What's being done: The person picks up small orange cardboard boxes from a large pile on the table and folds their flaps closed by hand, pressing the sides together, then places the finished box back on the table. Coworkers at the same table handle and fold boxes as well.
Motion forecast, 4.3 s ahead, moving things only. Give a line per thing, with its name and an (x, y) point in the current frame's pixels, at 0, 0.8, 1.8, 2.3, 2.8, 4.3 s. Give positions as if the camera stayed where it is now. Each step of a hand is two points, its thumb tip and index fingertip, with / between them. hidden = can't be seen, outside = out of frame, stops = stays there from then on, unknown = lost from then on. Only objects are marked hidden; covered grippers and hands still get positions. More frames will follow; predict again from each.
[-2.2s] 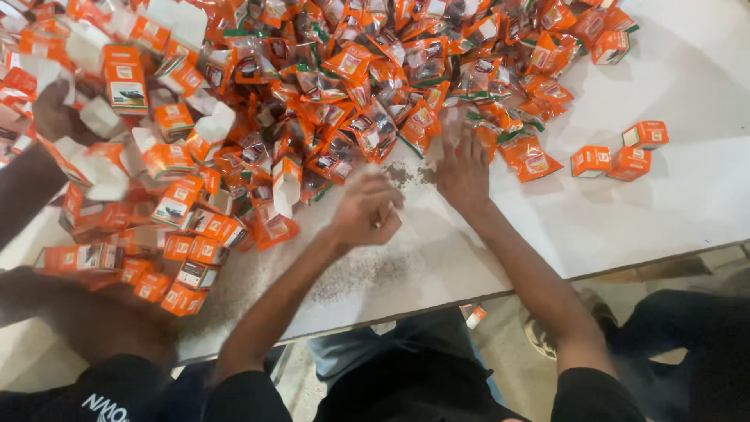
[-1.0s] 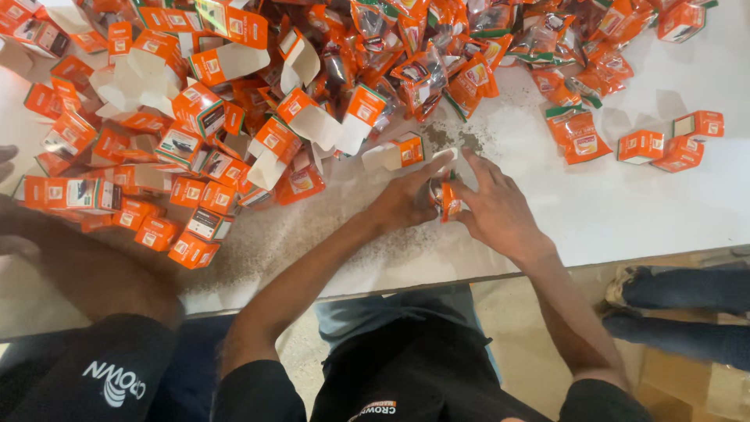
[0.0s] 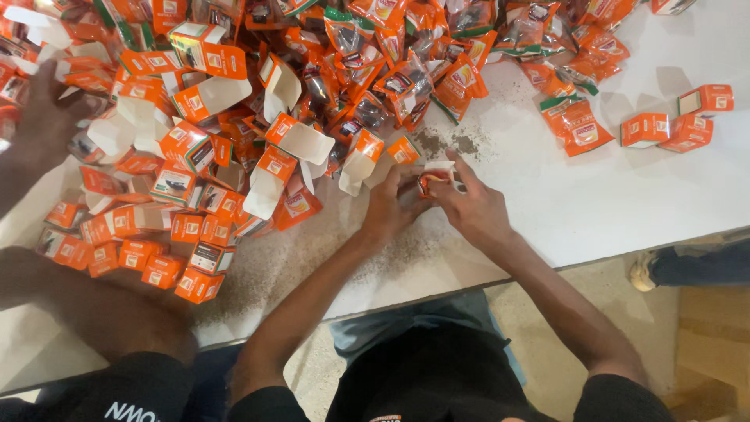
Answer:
small orange cardboard box: (435, 181) (445, 180) (433, 196) (476, 176) (551, 117) (551, 117)
small orange cardboard box: (401, 154) (401, 154) (401, 154) (401, 154) (403, 145) (433, 214)
orange plastic parts pouch: (458, 86) (458, 86) (458, 86) (458, 86) (453, 100) (440, 201)
left hand: (437, 198)/(420, 168) (436, 204)/(439, 173) (429, 215)/(433, 203) (404, 203)/(428, 189) (398, 176)/(407, 154) (452, 238)/(440, 182)
right hand: (432, 195)/(431, 181) (446, 207)/(444, 177) (439, 210)/(437, 200) (465, 200)/(463, 186) (448, 117)/(450, 86) (446, 245)/(449, 205)

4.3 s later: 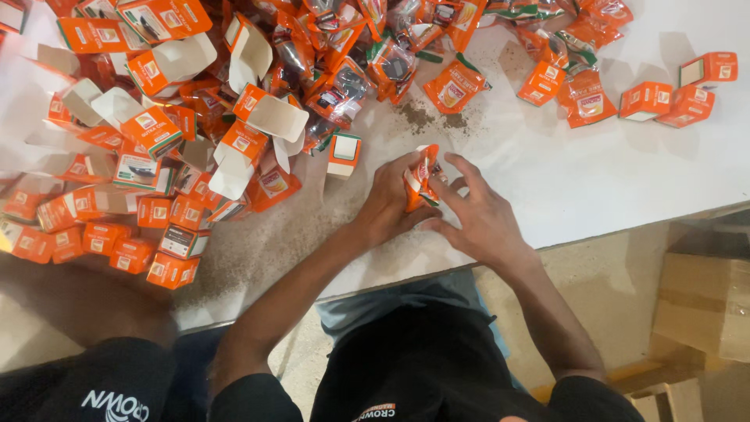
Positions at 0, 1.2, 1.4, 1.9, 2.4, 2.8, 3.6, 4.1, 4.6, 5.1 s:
small orange cardboard box: (417, 191) (423, 186) (422, 185) (420, 179) (419, 184) (421, 185) (426, 185) (427, 187) (426, 181) (427, 179)
left hand: (436, 216)/(422, 157) (423, 213)/(418, 171) (418, 211)/(412, 165) (416, 200)/(414, 172) (413, 202)/(413, 189) (414, 212)/(419, 192) (414, 202)/(415, 190) (420, 214)/(414, 202) (421, 204)/(420, 192) (414, 204)/(419, 191)
right hand: (429, 224)/(432, 181) (421, 193)/(426, 182) (420, 215)/(422, 185) (427, 204)/(431, 178) (428, 201)/(434, 202) (431, 203)/(429, 184) (430, 204)/(426, 190) (430, 207)/(433, 201) (429, 202)/(431, 190) (431, 197)/(433, 190)

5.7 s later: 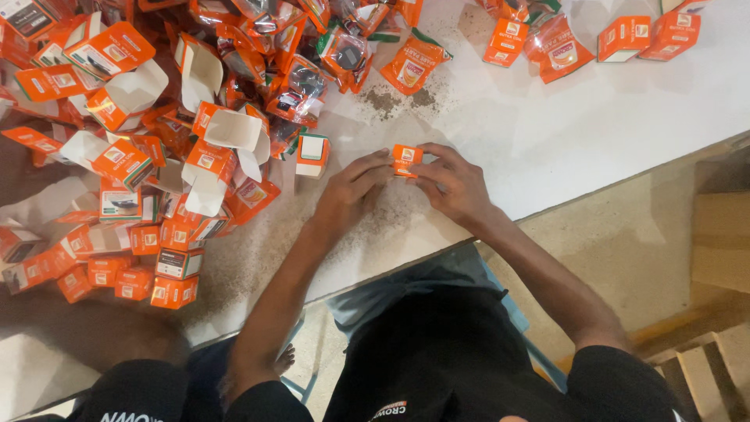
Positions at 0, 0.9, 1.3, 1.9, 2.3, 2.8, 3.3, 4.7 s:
small orange cardboard box: (407, 162) (506, 75) stops
small orange cardboard box: (312, 155) (319, 131) (346, 172) (399, 172) (404, 179) (399, 177) (396, 171) (400, 175)
orange plastic parts pouch: (414, 63) (394, 68) (425, 159) (453, 165) (409, 178) (400, 180) (400, 173) hidden
left hand: (384, 182)/(391, 171) (309, 164)/(329, 142) (357, 170)/(346, 170) (414, 200)/(401, 154) (423, 211)/(402, 146) (412, 204)/(403, 151) (411, 196)/(392, 149) (396, 200)/(397, 190)
right hand: (413, 182)/(412, 169) (400, 85)/(391, 40) (430, 165)/(425, 138) (456, 178)/(472, 135) (417, 180)/(422, 176) (411, 206)/(409, 167) (398, 214)/(394, 170) (417, 196)/(411, 173)

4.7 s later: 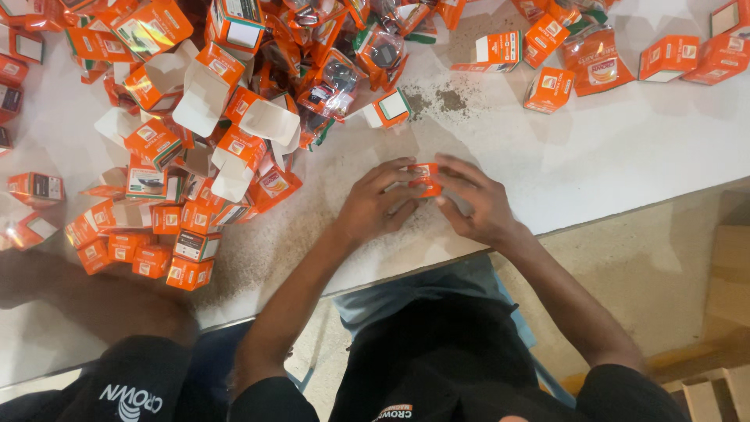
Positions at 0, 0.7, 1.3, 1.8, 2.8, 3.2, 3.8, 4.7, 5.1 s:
small orange cardboard box: (424, 179) (424, 179) (513, 119) (531, 110) stops
small orange cardboard box: (388, 109) (388, 109) (388, 109) (389, 132) (402, 168) (404, 188) (417, 180) (413, 173) (413, 167)
orange plastic parts pouch: (382, 52) (382, 52) (382, 52) (382, 52) (462, 177) (413, 182) (420, 178) (417, 172) (415, 167)
left hand: (415, 204)/(418, 194) (417, 207)/(418, 191) (392, 150)/(374, 133) (395, 166)/(361, 113) (411, 195)/(401, 153) (423, 212)/(427, 165) (426, 210)/(421, 167) (423, 200)/(411, 164) (419, 194)/(410, 160)
right hand: (437, 202)/(433, 178) (434, 195)/(431, 185) (477, 156)/(489, 124) (388, 156)/(402, 114) (480, 163)/(488, 157) (428, 202)/(415, 183) (435, 206)/(424, 176) (426, 197)/(417, 173) (407, 185)/(408, 165)

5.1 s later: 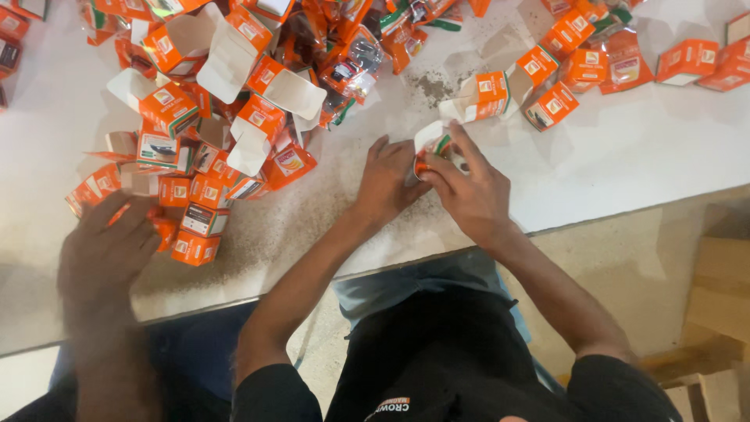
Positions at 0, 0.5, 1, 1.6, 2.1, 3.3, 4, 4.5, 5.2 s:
small orange cardboard box: (430, 156) (428, 150) (426, 154) (427, 147) (426, 154) (474, 149) (603, 101) stops
small orange cardboard box: (484, 95) (484, 95) (484, 95) (484, 95) (484, 95) (484, 95) (484, 95) (498, 63) (434, 101)
orange plastic parts pouch: (625, 62) (625, 62) (625, 62) (625, 62) (625, 62) (625, 62) (623, 54) (653, 24) (518, 183)
left hand: (428, 186)/(421, 152) (426, 176)/(417, 139) (430, 182)/(416, 137) (420, 177)/(423, 145) (416, 175)/(413, 164) (407, 172)/(419, 151) (403, 165)/(414, 154) (492, 91)/(454, 82) (436, 120)/(423, 106)
right hand: (420, 175)/(423, 154) (409, 195)/(420, 152) (425, 194)/(430, 151) (433, 181)/(426, 153) (440, 175)/(444, 171) (465, 170)/(482, 159) (602, 68)/(619, 35) (648, 38)/outside (504, 180)/(513, 151)

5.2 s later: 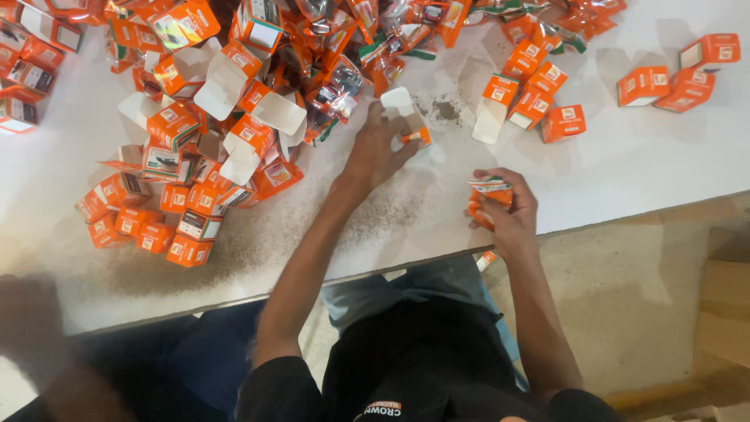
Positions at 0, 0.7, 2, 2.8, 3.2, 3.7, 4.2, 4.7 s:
small orange cardboard box: (408, 124) (413, 186) (418, 188) (431, 187) (425, 188) stops
orange plastic parts pouch: (490, 199) (420, 169) (420, 179) (435, 179) (428, 188) (428, 191) hidden hidden
left hand: (419, 142)/(406, 130) (428, 209)/(419, 146) (441, 214)/(425, 143) (445, 217)/(432, 147) (441, 218)/(432, 150) (439, 220)/(430, 158) (427, 206)/(425, 177) (411, 208)/(420, 194)
right hand: (483, 198)/(491, 171) (433, 193)/(439, 160) (437, 204)/(435, 177) (444, 206)/(457, 158) (438, 206)/(440, 195) (435, 232)/(442, 190) (436, 209)/(441, 181) (434, 209)/(438, 208)

